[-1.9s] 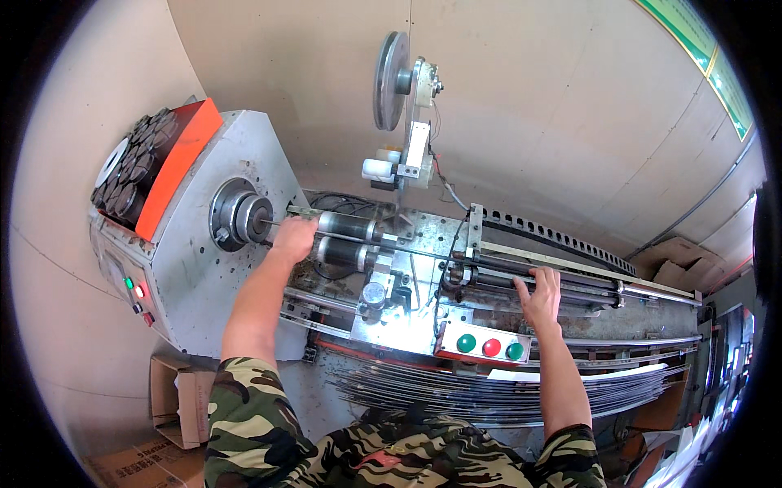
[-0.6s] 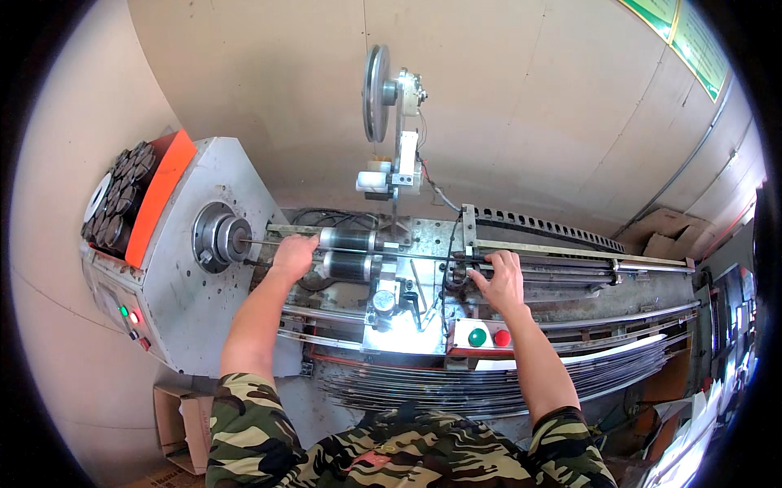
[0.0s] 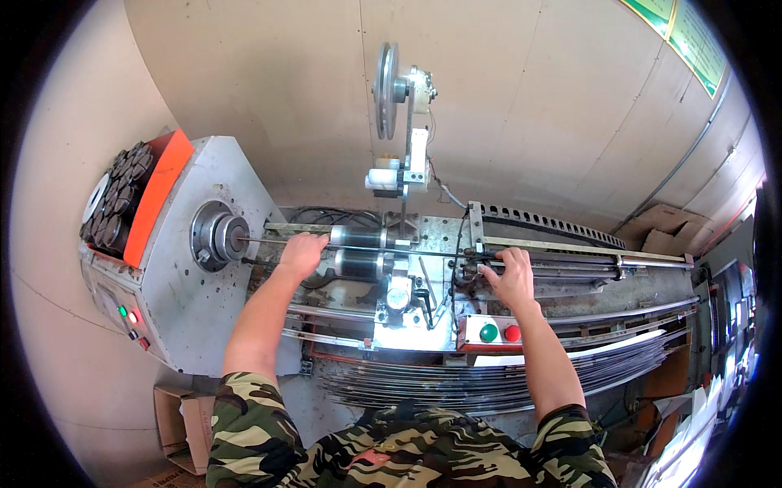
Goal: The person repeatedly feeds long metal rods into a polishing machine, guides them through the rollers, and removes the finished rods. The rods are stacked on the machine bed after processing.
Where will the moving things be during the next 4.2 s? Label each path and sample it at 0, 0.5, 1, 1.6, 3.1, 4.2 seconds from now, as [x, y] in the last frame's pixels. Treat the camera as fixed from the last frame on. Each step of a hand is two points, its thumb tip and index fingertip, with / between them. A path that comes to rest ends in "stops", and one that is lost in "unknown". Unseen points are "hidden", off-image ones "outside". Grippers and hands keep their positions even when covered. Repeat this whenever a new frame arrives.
long thin dark metal rod: [418, 253] [420, 253] [423, 253] [420, 252] [433, 252] [444, 253]
left hand: [316, 249]/[320, 246] [323, 250]/[330, 243] [328, 248]/[336, 242] [333, 249]/[344, 241] [389, 252]/[393, 249] [379, 253]/[386, 247]
right hand: [484, 269]/[499, 258] [490, 266]/[503, 255] [478, 261]/[487, 246] [438, 253]/[442, 241] [474, 256]/[479, 246] [483, 258]/[485, 247]

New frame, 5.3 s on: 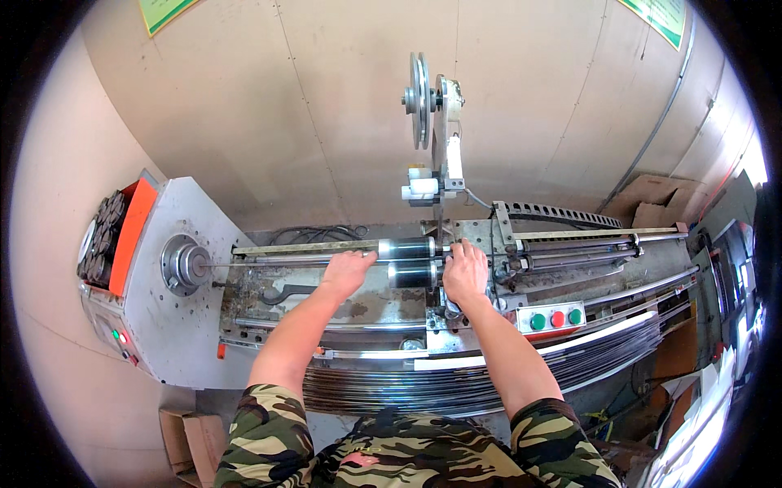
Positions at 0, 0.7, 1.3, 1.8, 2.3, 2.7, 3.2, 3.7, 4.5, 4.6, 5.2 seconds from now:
long thin dark metal rod: [381, 261] [380, 260] [376, 264] [370, 262] [372, 261] [371, 260] [373, 266] [383, 271] [371, 276] [371, 277] [360, 277]
left hand: [361, 266]/[368, 260] [375, 265]/[381, 260] [385, 268]/[392, 262] [386, 267]/[391, 262] [374, 264]/[379, 260] [372, 264]/[379, 259] [396, 270]/[401, 264] [437, 276]/[439, 269] [430, 271]/[433, 264] [426, 270]/[429, 263] [415, 273]/[420, 263]
right hand: [448, 260]/[454, 248] [461, 258]/[467, 247] [471, 260]/[475, 248] [471, 259]/[474, 249] [460, 256]/[464, 246] [461, 255]/[462, 245] [479, 260]/[481, 249] [515, 264]/[515, 252] [507, 262]/[507, 247] [504, 261]/[505, 246] [493, 266]/[496, 248]

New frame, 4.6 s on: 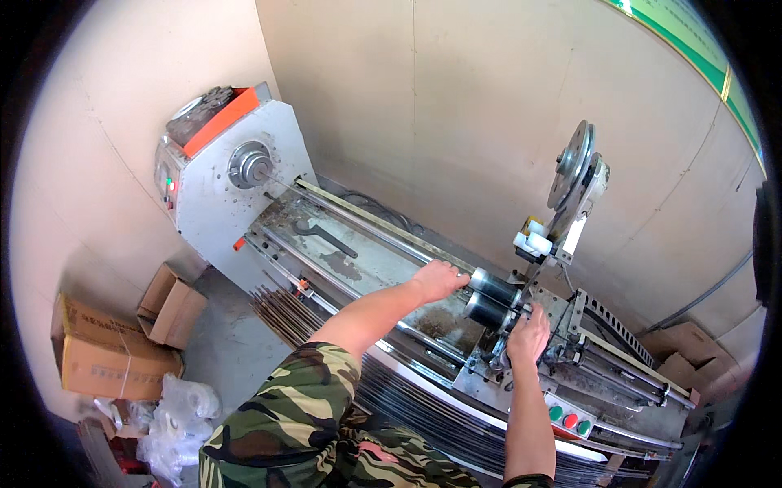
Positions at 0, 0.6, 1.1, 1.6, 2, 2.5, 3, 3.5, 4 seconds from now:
left hand: [452, 285]/[458, 281] [441, 282]/[450, 277] [420, 268]/[429, 267] [420, 266]/[429, 264] [420, 265]/[430, 264] [427, 271]/[437, 269] [435, 277]/[444, 274] [441, 283]/[453, 279] [448, 287]/[460, 282]
right hand: [523, 318]/[532, 305] [510, 317]/[523, 302] [500, 306]/[512, 291] [502, 302]/[513, 289] [502, 301]/[516, 287] [508, 308]/[520, 294] [515, 312]/[527, 300] [523, 316]/[534, 304] [528, 320]/[540, 307]

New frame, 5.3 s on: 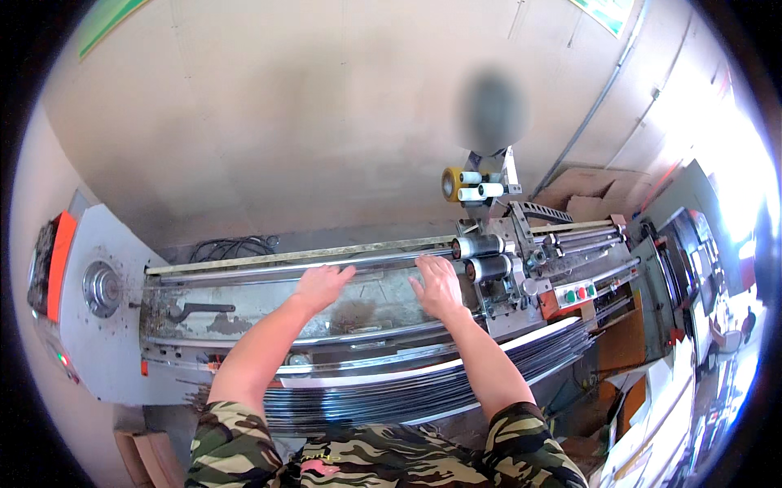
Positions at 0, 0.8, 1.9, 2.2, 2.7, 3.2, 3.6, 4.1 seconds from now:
long thin dark metal rod: [305, 276] [296, 274] [348, 372] [374, 391] hidden hidden hidden hidden
long thin dark metal rod: hidden hidden hidden hidden [430, 375] [431, 373] [500, 348] [552, 270]
left hand: [337, 282]/[347, 272] [214, 284]/[222, 277] [255, 381]/[253, 374] [304, 414]/[302, 406] [361, 394]/[359, 392] [352, 400]/[348, 395] [364, 375]/[355, 357] [487, 249]/[485, 249]
right hand: [412, 278]/[418, 259] [351, 282]/[360, 265] [429, 354]/[425, 350] [444, 392]/[447, 383] [469, 380]/[471, 372] [472, 383]/[473, 366] [471, 362]/[474, 353] [505, 297]/[512, 294]

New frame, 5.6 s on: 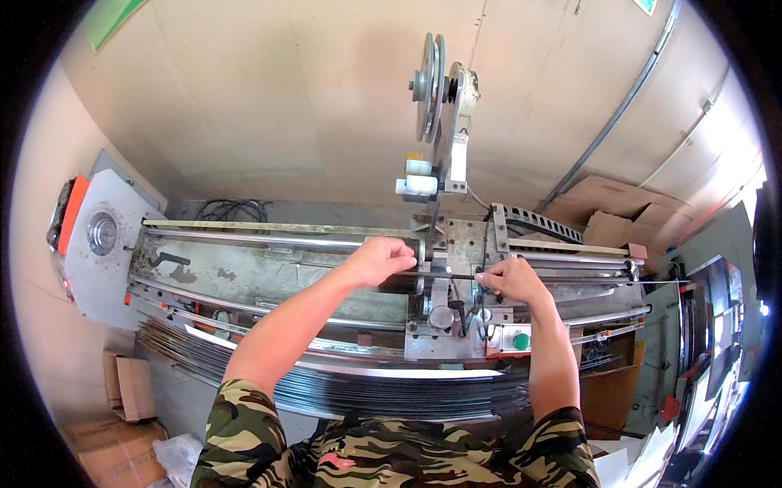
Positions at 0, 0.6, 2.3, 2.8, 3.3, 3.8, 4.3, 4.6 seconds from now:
long thin dark metal rod: [483, 278] [485, 266] [479, 268] [485, 266] [435, 257] [329, 254] [247, 258] [250, 257]
left hand: [412, 262]/[404, 265] [413, 265]/[419, 251] [392, 280]/[402, 268] [417, 296]/[417, 262] [337, 270]/[342, 251] [238, 258]/[240, 239] [174, 261]/[172, 245] [171, 268]/[164, 241]
right hand: [480, 279]/[488, 283] [481, 268]/[489, 268] [463, 269]/[468, 265] [475, 270]/[480, 264] [436, 347]/[438, 322] [346, 389]/[340, 362] [292, 307]/[300, 269] [314, 298]/[329, 263]

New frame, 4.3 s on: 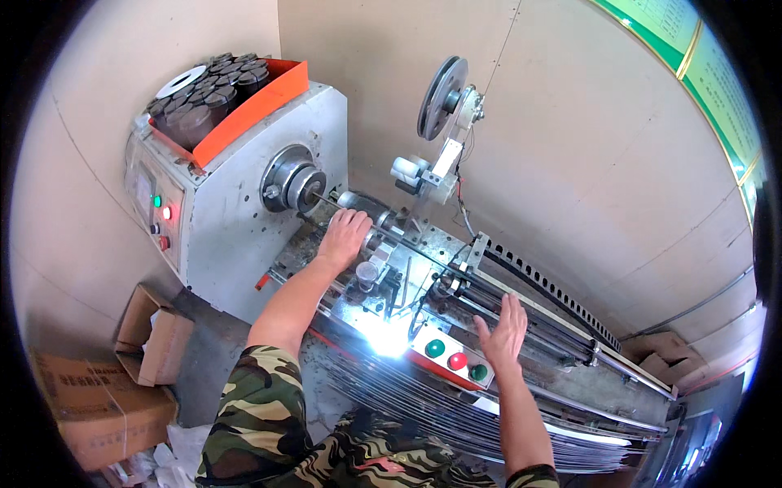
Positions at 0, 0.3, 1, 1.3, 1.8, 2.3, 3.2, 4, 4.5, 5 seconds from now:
long thin dark metal rod: [452, 271] [458, 272] [447, 266] [447, 265] [444, 263] [439, 258] [449, 260] [448, 258] [451, 263] [445, 258]
left hand: [361, 237]/[370, 223] [347, 239]/[358, 213] [340, 210]/[344, 198] [332, 208]/[339, 201] [330, 205]/[337, 200] [330, 204]/[336, 200] [349, 215]/[361, 207] [348, 212]/[360, 206] [348, 215]/[360, 211] [361, 218]/[369, 215]
right hand: [478, 323]/[505, 299] [491, 322]/[515, 301] [495, 318]/[517, 299] [498, 318]/[519, 301] [504, 315]/[525, 301] [504, 310]/[522, 299] [498, 300]/[514, 292] [492, 291]/[512, 282] stops

